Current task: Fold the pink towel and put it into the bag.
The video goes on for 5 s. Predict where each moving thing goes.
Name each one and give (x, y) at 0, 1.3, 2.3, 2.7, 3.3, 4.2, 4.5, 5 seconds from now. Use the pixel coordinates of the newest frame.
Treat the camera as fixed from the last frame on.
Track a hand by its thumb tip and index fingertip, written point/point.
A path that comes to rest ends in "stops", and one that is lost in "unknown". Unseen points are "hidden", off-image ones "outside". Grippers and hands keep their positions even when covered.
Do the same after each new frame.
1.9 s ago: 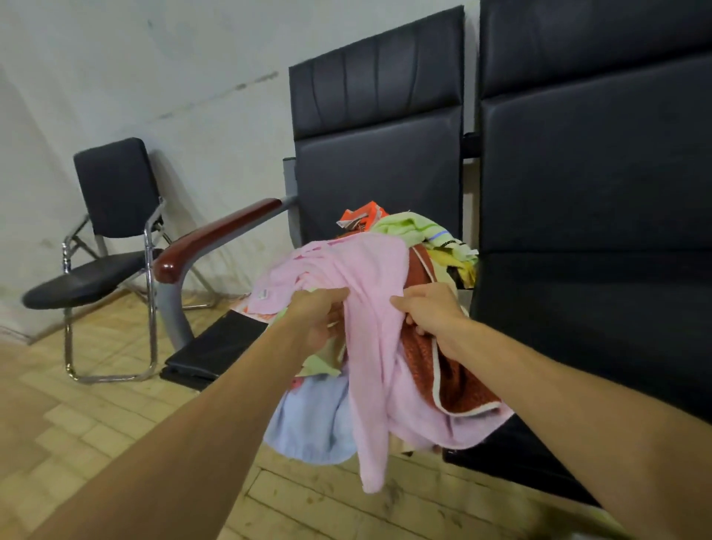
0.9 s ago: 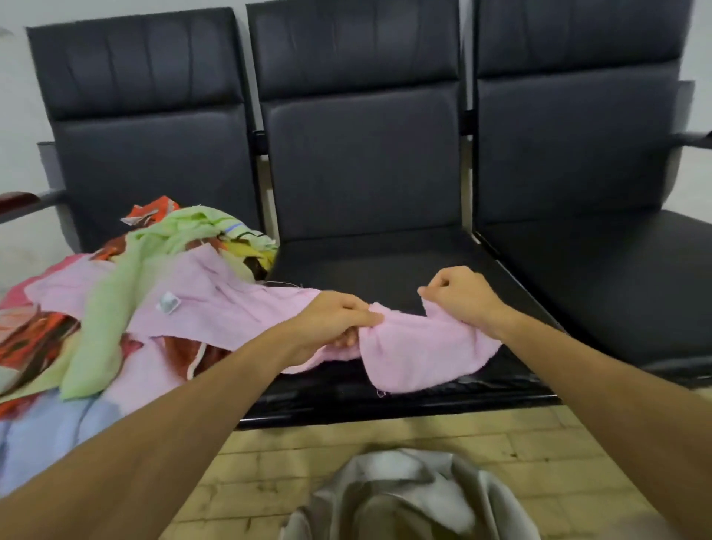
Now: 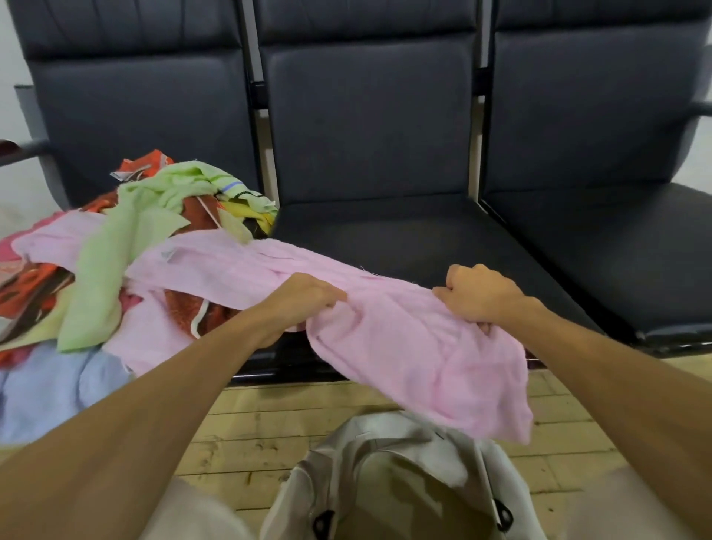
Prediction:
pink towel: (362, 323) (360, 367) (386, 244) (413, 216) (369, 258) (376, 259) (379, 270) (379, 279)
left hand: (336, 301)/(351, 301) (268, 287)/(288, 283) (156, 47)/(199, 29) outside outside outside/(105, 14) outside (142, 78)/(166, 90)
right hand: (437, 288)/(452, 297) (437, 245)/(437, 248) outside outside outside outside/(646, 42) outside (656, 46)/(612, 48)

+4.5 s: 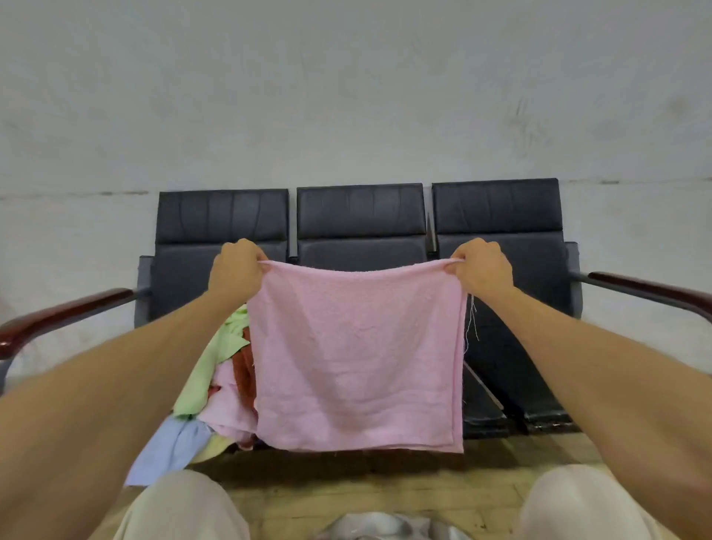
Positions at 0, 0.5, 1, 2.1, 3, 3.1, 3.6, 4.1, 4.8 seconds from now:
pink towel: (359, 359) (361, 368) (370, 389) (376, 398) (372, 402) (374, 401) (381, 404) (392, 408) (348, 397)
left hand: (248, 263)/(264, 266) (271, 283)/(276, 286) (301, 329)/(305, 326) (328, 368)/(332, 370) (296, 390)/(298, 391) (299, 390)/(293, 391) (324, 392)/(307, 387) (339, 401)/(312, 392) (332, 343)/(335, 354)
right hand: (457, 263)/(452, 268) (460, 277)/(450, 274) (425, 317)/(428, 314) (424, 359)/(417, 361) (448, 386)/(447, 397) (450, 392)/(451, 393) (450, 392)/(453, 397) (454, 390)/(457, 397) (393, 394)/(386, 396)

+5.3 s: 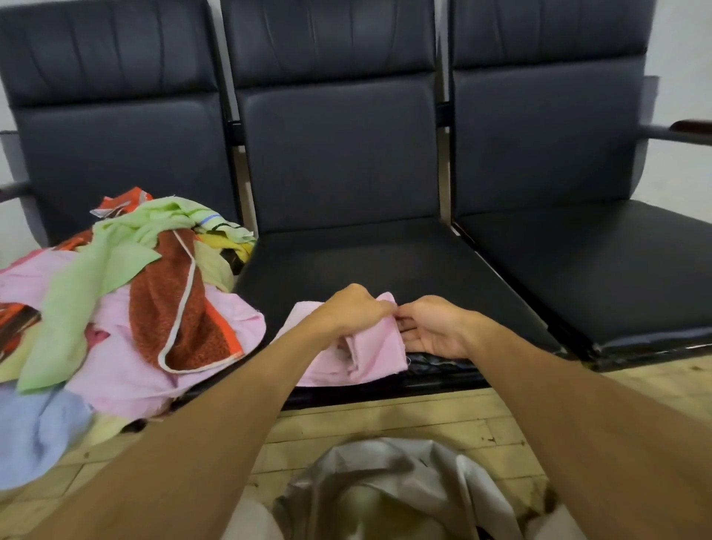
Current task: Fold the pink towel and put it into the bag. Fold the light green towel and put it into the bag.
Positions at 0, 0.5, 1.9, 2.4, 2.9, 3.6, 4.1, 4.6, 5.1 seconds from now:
pink towel: (350, 351) (339, 343) outside outside outside outside (374, 534) (383, 530) (383, 530)
left hand: (390, 301)/(377, 327) (300, 328)/(282, 335) (356, 536)/(360, 537) unknown
right hand: (387, 312)/(377, 323) (372, 312)/(372, 320) outside/(435, 522) unknown

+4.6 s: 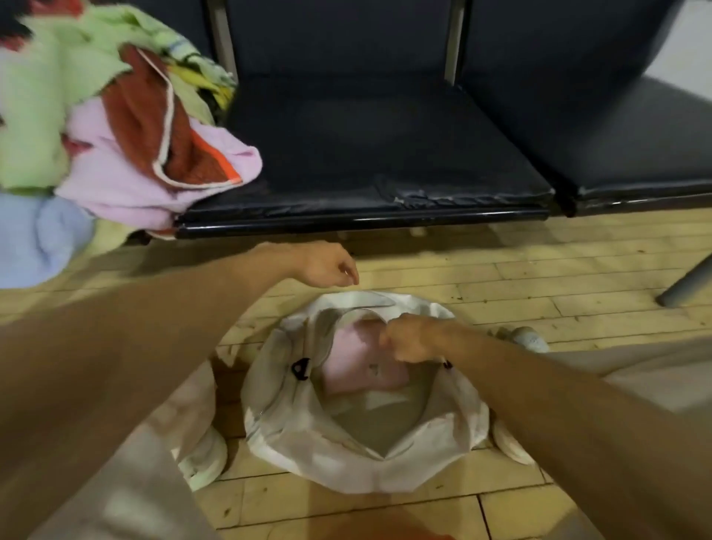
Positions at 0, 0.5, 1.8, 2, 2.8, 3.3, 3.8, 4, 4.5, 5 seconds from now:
light green towel: (58, 72) (58, 72) (253, 121) (308, 136) (350, 184) (345, 201) (344, 197) (354, 201) (360, 213) (358, 212)
left hand: (352, 278)/(357, 284) (227, 156)/(240, 167) (243, 88)/(268, 91) (298, 100)/(316, 114) (353, 151)/(343, 144) (344, 158)/(342, 142) (315, 130)/(317, 113) (321, 140)/(325, 122) (302, 168)/(318, 161) (316, 114)/(327, 131)
right hand: (393, 358)/(388, 350) (333, 211)/(318, 214) (280, 82)/(273, 98) (340, 111)/(328, 107) (405, 150)/(395, 166) (358, 162)/(352, 173) (365, 128)/(358, 112) (389, 135)/(377, 122) (389, 167)/(396, 176) (393, 119)/(376, 133)

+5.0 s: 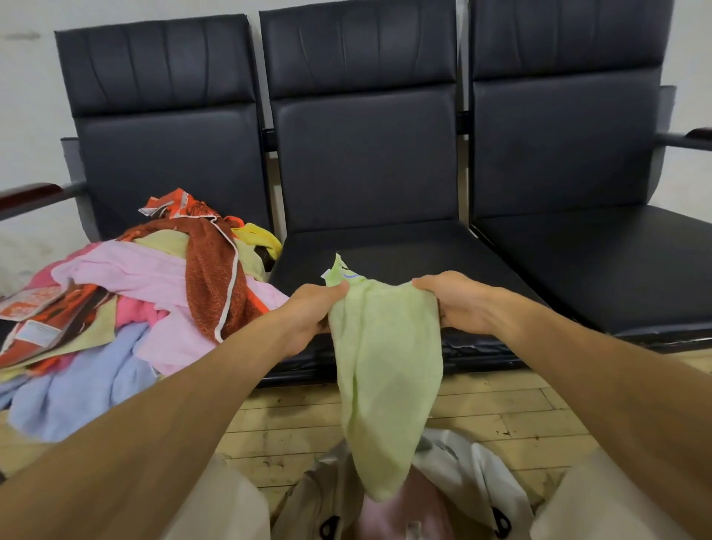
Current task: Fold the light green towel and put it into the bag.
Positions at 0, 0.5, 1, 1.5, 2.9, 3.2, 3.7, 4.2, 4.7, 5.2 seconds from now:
light green towel: (386, 362) (381, 357) (392, 378) (390, 357) (382, 372) (387, 362) (395, 374) (407, 383) (384, 382) (413, 466)
left hand: (347, 284)/(357, 294) (351, 270)/(362, 289) (330, 287)/(337, 299) (286, 282)/(284, 290) (254, 274)/(254, 270) (267, 259)/(267, 241) (272, 271)/(275, 266) (303, 321)/(303, 312) (311, 289)/(316, 309) (311, 274)/(324, 288)
right hand: (411, 284)/(398, 294) (396, 292)/(390, 285) (425, 321)/(436, 322) (440, 243)/(439, 261) (480, 261)/(478, 262) (492, 261)/(479, 253) (492, 271)/(487, 258) (508, 281)/(503, 275) (448, 303)/(442, 314) (444, 296)/(432, 304)

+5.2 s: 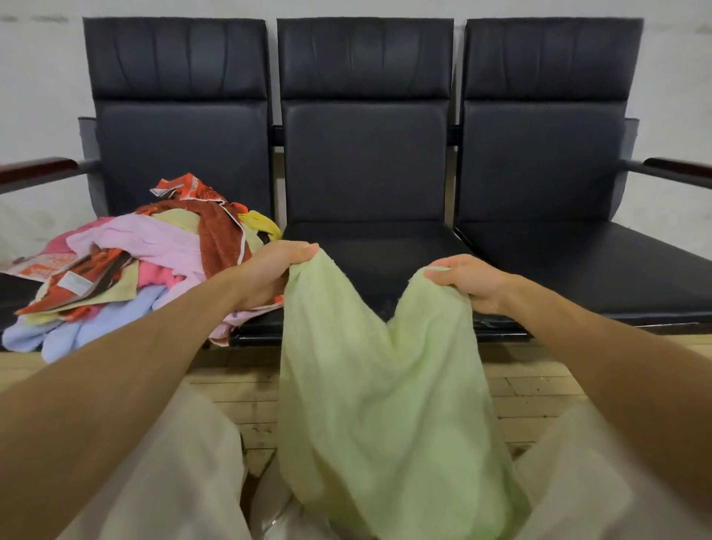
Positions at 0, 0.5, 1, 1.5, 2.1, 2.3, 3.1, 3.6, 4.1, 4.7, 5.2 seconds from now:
light green towel: (389, 406) (374, 304) (371, 341) (381, 331) (371, 323) (370, 336) (373, 343) (373, 335) (380, 328) (372, 307) (379, 286)
left hand: (317, 248)/(326, 260) (268, 239)/(268, 247) (269, 242)/(265, 247) (276, 240)/(271, 257) (268, 238)/(270, 232) (267, 233)/(268, 238) (287, 256)/(280, 253) (278, 254)/(271, 245) (281, 231)/(271, 239) (295, 208)/(290, 216) (306, 241)/(300, 247)
right hand: (424, 275)/(413, 281) (474, 239)/(470, 247) (477, 242)/(472, 248) (489, 250)/(477, 227) (470, 255)/(475, 239) (473, 259)/(478, 252) (479, 260)/(480, 265) (483, 259)/(485, 251) (490, 238)/(494, 238) (456, 221)/(459, 218) (454, 242)/(448, 249)

